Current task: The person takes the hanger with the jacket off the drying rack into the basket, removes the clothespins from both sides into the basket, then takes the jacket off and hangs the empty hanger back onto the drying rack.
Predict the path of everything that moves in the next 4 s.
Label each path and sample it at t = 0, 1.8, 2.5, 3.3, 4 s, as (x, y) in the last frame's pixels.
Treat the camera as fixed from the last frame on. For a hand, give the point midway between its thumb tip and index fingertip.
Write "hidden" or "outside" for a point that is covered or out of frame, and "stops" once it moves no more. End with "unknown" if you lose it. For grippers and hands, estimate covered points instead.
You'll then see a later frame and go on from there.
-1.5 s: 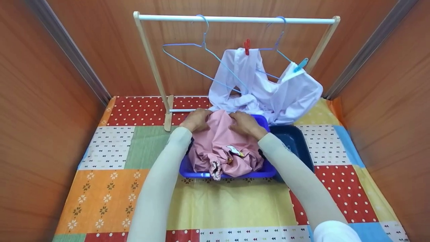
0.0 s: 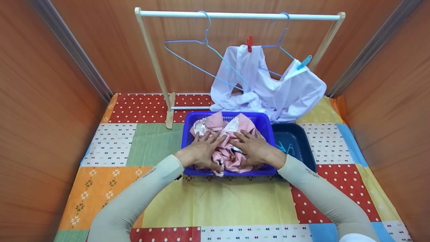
left hand: (222, 152) (222, 151) (220, 147) (196, 135) (178, 141)

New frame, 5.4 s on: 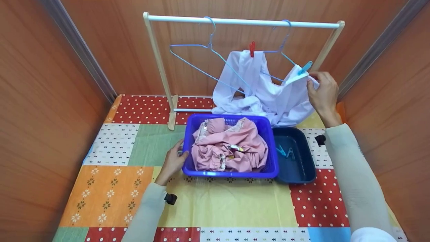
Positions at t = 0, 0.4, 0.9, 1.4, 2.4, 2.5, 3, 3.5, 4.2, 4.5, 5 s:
white jacket: (270, 94) (270, 94) (269, 94) (267, 94) (268, 91) (268, 91) (269, 91) (266, 95) (261, 98) (259, 99) (259, 102)
blue wire hanger: (280, 55) (280, 55) (279, 55) (278, 56) (284, 50) (285, 50) (288, 49) (282, 59) (275, 72) (271, 77) (266, 85)
turquoise clothespin: (305, 68) (305, 68) (305, 68) (305, 68) (309, 67) (309, 67) (312, 70) (307, 78) (299, 90) (295, 93) (290, 102)
red clothespin: (252, 49) (252, 49) (252, 49) (252, 49) (256, 42) (257, 42) (259, 40) (254, 50) (247, 64) (244, 69) (240, 80)
right hand: (306, 77) (305, 74) (302, 78) (300, 82) (307, 78) (308, 78) (309, 80) (304, 88) (297, 98) (294, 102) (289, 110)

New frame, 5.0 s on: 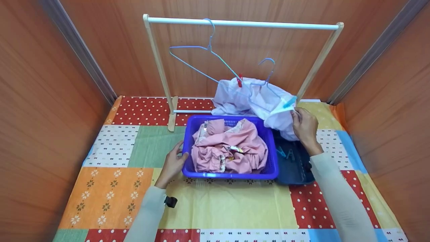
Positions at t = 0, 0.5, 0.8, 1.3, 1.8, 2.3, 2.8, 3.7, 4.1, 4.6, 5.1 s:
white jacket: (259, 103) (258, 105) (257, 106) (255, 107) (251, 107) (245, 107) (240, 107) (227, 107) (222, 106) (223, 117) (225, 125)
blue wire hanger: (265, 86) (260, 96) (257, 99) (253, 105) (245, 107) (241, 106) (239, 103) (231, 98) (230, 93) (234, 103) (232, 114)
turquoise clothespin: (290, 103) (285, 109) (283, 114) (280, 119) (275, 119) (273, 115) (272, 113) (268, 107) (268, 103) (267, 111) (262, 120)
red clothespin: (239, 81) (235, 89) (233, 94) (229, 100) (221, 100) (215, 98) (209, 96) (194, 92) (189, 88) (194, 103) (198, 115)
right hand: (289, 111) (285, 116) (284, 120) (280, 124) (276, 124) (274, 121) (274, 119) (269, 114) (268, 111) (267, 118) (263, 127)

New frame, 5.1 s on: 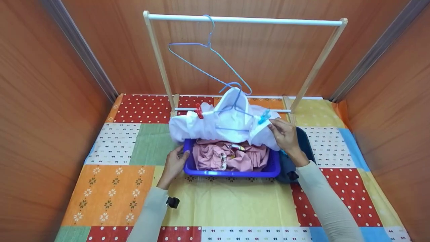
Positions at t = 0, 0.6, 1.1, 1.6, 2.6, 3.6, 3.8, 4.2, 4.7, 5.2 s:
white jacket: (226, 122) (228, 125) (230, 129) stops
blue wire hanger: (233, 111) (233, 121) (231, 129) stops
turquoise clothespin: (264, 118) (260, 125) (258, 131) stops
red clothespin: (200, 112) (201, 123) (198, 133) stops
left hand: (184, 148) (185, 150) (183, 154) (174, 142) (193, 134) stops
right hand: (265, 124) (262, 131) (260, 137) (260, 137) (259, 137) (265, 130) (266, 127) (259, 127) stops

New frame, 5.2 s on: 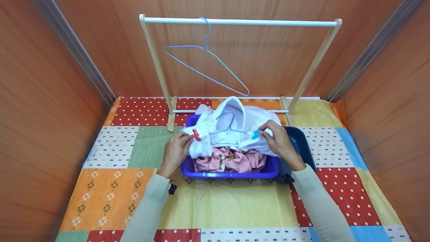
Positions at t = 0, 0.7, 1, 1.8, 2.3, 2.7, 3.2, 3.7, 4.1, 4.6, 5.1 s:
turquoise clothespin: (256, 134) (266, 124) (277, 125) (291, 136) (291, 142) (291, 145) (285, 144) stops
right hand: (257, 131) (266, 124) (275, 124) (288, 133) (288, 140) (287, 144) (289, 141) (284, 135) (275, 133) (257, 136) (234, 143)

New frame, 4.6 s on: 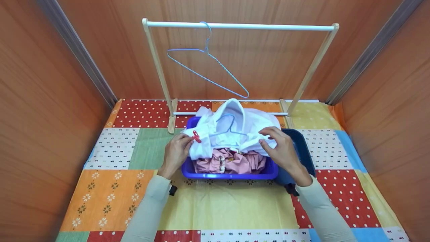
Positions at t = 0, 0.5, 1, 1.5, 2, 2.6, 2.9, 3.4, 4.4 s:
right hand: (256, 137) (234, 144) (216, 143) (203, 139) (192, 136) (189, 136) (190, 137) (191, 138) (194, 140)

